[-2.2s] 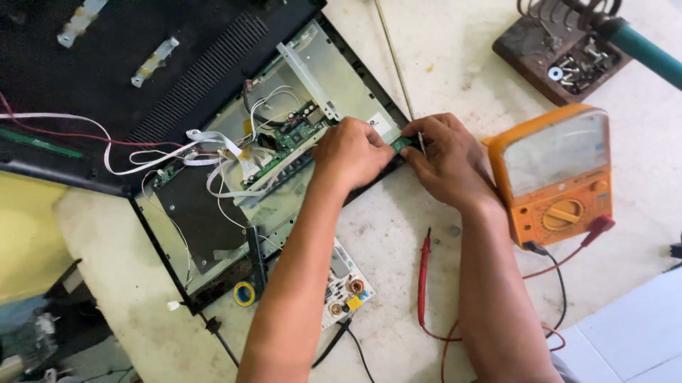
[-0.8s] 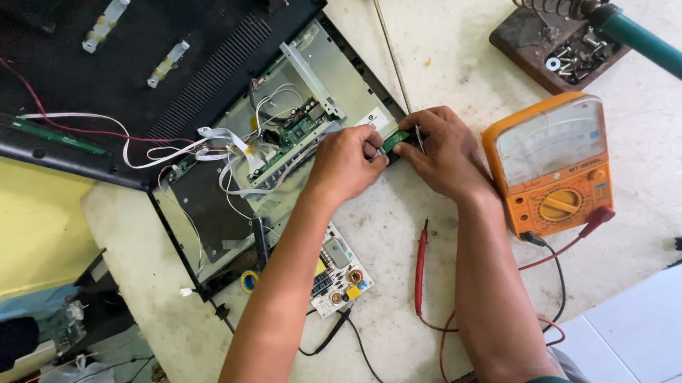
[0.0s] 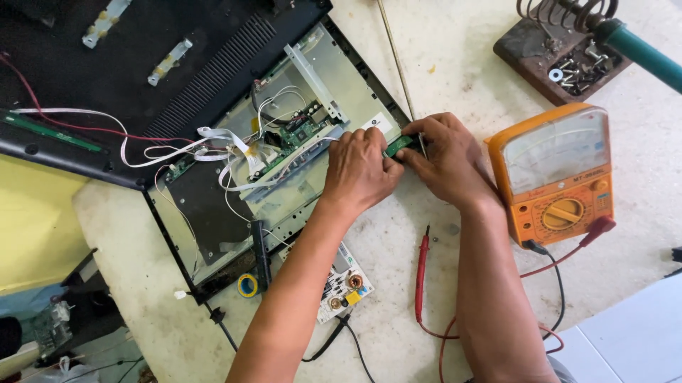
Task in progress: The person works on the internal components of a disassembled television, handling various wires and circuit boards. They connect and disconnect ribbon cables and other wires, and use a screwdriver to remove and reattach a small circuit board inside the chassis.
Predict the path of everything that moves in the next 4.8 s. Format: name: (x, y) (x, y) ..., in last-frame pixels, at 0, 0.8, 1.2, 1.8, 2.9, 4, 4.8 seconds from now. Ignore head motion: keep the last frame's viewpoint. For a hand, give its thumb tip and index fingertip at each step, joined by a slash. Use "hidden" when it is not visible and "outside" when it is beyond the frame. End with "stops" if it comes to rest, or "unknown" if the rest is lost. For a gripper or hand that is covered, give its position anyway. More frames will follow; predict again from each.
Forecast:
small green circuit board: (399, 145) (396, 146) (397, 149) (397, 146) (395, 146) (289, 165) (292, 164)
white ribbon cable with plugs: (269, 184) (268, 193) (267, 191) (267, 194) (265, 199) (195, 244) (185, 239)
left hand: (385, 164)/(381, 151) (381, 163)/(379, 151) (379, 161)/(375, 157) (381, 165)/(382, 155) (375, 157)/(380, 149) (273, 183)/(276, 161) (272, 181)/(261, 163)
right hand: (402, 154)/(403, 135) (399, 151)/(403, 135) (399, 155)/(402, 138) (398, 154)/(401, 136) (392, 162)/(401, 134) (294, 160)/(292, 137) (316, 163)/(309, 145)

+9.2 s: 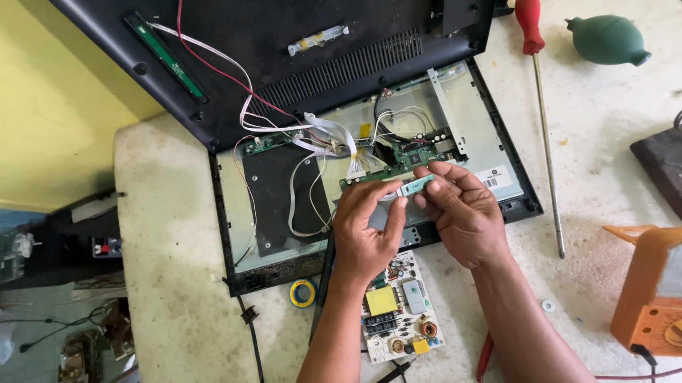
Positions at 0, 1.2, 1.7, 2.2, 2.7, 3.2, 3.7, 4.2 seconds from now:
small green circuit board: (417, 185) (426, 185) (424, 184) (421, 184) (415, 186) (419, 187) (503, 171) (453, 242)
white ribbon cable with plugs: (291, 223) (291, 224) (290, 225) (292, 225) (279, 222) (276, 228) (359, 214) (328, 260)
left hand: (398, 200)/(401, 181) (404, 197)/(410, 183) (402, 198)/(409, 181) (400, 197)/(406, 180) (396, 193)/(400, 174) (403, 196)/(409, 181) (307, 184)/(302, 178) (310, 198)/(311, 174)
right hand: (433, 185)/(432, 166) (421, 196)/(435, 171) (433, 186)/(431, 166) (432, 186)/(430, 167) (438, 182)/(426, 174) (438, 187)/(426, 174) (509, 175)/(498, 163) (457, 245)/(450, 245)

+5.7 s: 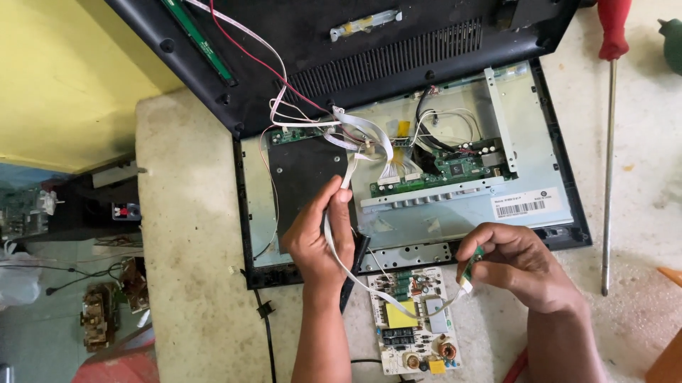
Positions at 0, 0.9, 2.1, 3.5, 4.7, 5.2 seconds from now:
small green circuit board: (471, 266) (465, 262) (509, 223) (500, 210) (580, 233) (579, 232)
white ribbon cable with plugs: (350, 274) (361, 265) (358, 245) (354, 231) (395, 221) (405, 227)
left hand: (343, 198)/(340, 183) (354, 195)/(357, 183) (396, 153)/(415, 151) (416, 148)/(413, 157) (549, 241)/(566, 237) (549, 241)/(564, 246)
right hand: (475, 271)/(462, 262) (465, 268)/(452, 257) (504, 224)/(494, 220) (510, 214)/(492, 191) (620, 237)/(626, 215) (611, 236)/(617, 218)

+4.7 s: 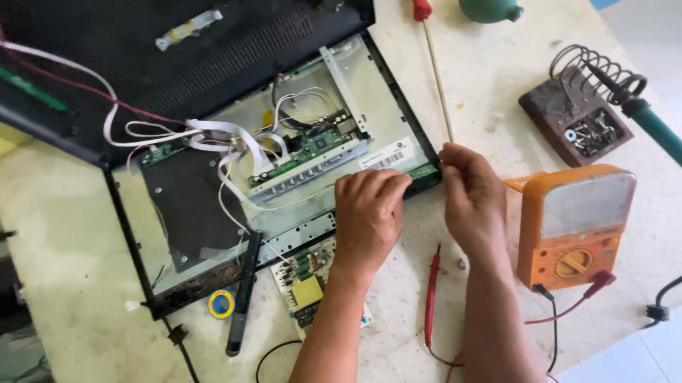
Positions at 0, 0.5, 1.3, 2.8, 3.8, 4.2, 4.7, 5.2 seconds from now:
right hand: (451, 166)/(449, 146) (449, 168)/(450, 152) (451, 172)/(449, 155) (446, 172)/(444, 155) (442, 175)/(434, 166) (438, 172)/(435, 163) (439, 177)/(435, 169) (436, 178)/(434, 169)

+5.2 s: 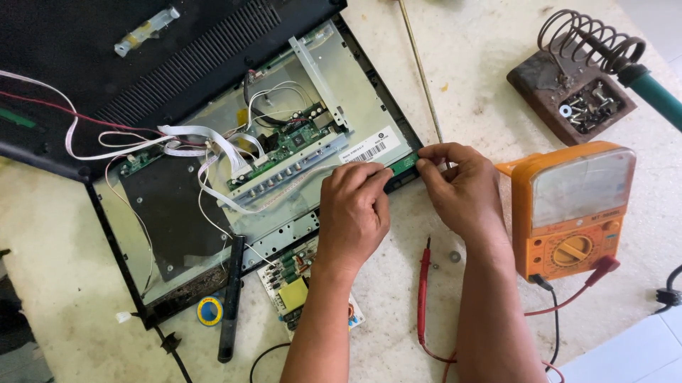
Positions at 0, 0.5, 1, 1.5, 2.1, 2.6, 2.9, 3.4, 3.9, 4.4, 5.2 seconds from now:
small green circuit board: (402, 165) (408, 161) (401, 158) (395, 158) (413, 150) (392, 154) (385, 154) (374, 161) (374, 161) (372, 162) (372, 156)
white ribbon cable with plugs: (245, 211) (246, 210) (242, 210) (239, 212) (255, 197) (249, 209) (246, 222) (241, 245) (241, 245) (238, 245) (239, 234)
left hand: (376, 183)/(391, 171) (390, 180)/(398, 165) (374, 170)/(383, 155) (376, 172)/(385, 172) (364, 188)/(378, 188) (361, 177)/(364, 154) (368, 183)/(362, 162) (377, 180)/(364, 173) (375, 180)/(367, 172) (375, 182)/(365, 170) (362, 179)/(365, 157)
right hand: (421, 168)/(419, 159) (421, 171)/(421, 155) (410, 156)/(411, 151) (413, 141)/(398, 141) (441, 127)/(424, 126) (401, 135)/(389, 137) (385, 135)/(373, 142) (374, 138)/(364, 144) (373, 140)/(361, 144) (370, 141)/(359, 145) (376, 137)/(361, 140)

